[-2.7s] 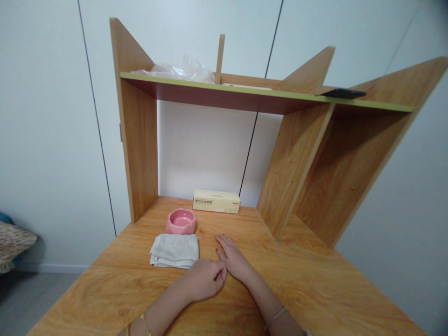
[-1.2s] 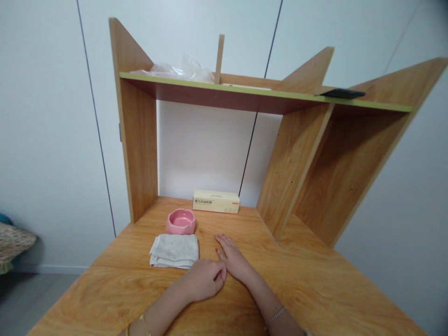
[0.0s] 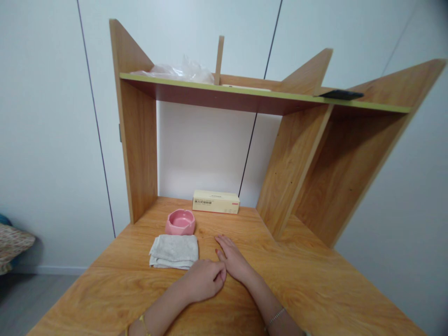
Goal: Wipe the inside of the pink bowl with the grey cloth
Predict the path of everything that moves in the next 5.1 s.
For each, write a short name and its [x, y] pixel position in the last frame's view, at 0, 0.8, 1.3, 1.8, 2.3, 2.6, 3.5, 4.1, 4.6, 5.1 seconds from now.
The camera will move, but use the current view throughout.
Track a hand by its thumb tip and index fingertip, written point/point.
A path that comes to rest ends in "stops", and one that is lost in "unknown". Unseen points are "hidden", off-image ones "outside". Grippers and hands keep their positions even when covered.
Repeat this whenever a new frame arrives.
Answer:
pink bowl: [181, 222] [185, 221] [183, 224] [197, 230] [211, 235] [209, 245] [216, 245] [218, 247] [213, 234] [216, 240]
grey cloth: [174, 252] [183, 256] [235, 240] [245, 234] [250, 206] [241, 242] [252, 244] [244, 236] [240, 241] [245, 238]
left hand: [221, 275]/[223, 285] [185, 223]/[188, 215] [178, 222]/[172, 216] unknown
right hand: [218, 250]/[214, 239] [193, 271]/[187, 251] [248, 246]/[243, 234] [255, 218]/[253, 222] [246, 205]/[244, 199] [216, 234]/[215, 236] [223, 236]/[230, 218] [227, 239]/[232, 217] [224, 233]/[234, 219] [225, 238]/[232, 220]

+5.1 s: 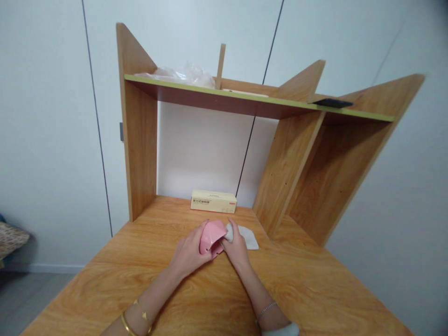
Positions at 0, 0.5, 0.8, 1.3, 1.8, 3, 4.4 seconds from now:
pink bowl: [213, 238] [208, 229] [210, 235] [210, 238] [207, 233] [210, 237] [211, 240]
grey cloth: [241, 236] [230, 239] [238, 238] [241, 238] [234, 239] [240, 240] [240, 238]
left hand: [211, 250]/[206, 221] [209, 242]/[199, 219] [207, 246]/[204, 223] [209, 242]/[201, 217] [206, 245]/[200, 220] [201, 245]/[206, 218] [211, 247]/[210, 220]

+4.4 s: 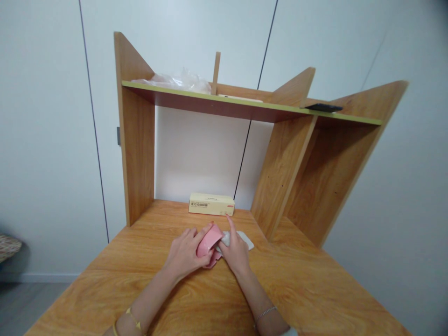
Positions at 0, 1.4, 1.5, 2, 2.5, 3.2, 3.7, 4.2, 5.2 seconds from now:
pink bowl: [209, 244] [208, 233] [208, 235] [199, 235] [185, 226] [207, 222] [239, 232] stops
grey cloth: [238, 241] [227, 248] [228, 248] [229, 237] [218, 255] [212, 261] [215, 256] stops
left hand: [209, 251]/[208, 223] [208, 248]/[201, 218] [208, 251]/[204, 220] [194, 236]/[187, 221] [179, 223]/[179, 222] [195, 231]/[189, 216] [212, 257]/[210, 237] [201, 256]/[202, 248] [189, 235]/[192, 237]
right hand: [221, 238]/[228, 218] [221, 236]/[229, 220] [220, 237]/[229, 220] [232, 229]/[237, 221] [227, 245]/[231, 250] [214, 219]/[211, 221] [244, 232]/[244, 235] [250, 234]/[246, 234] [238, 256]/[243, 258]

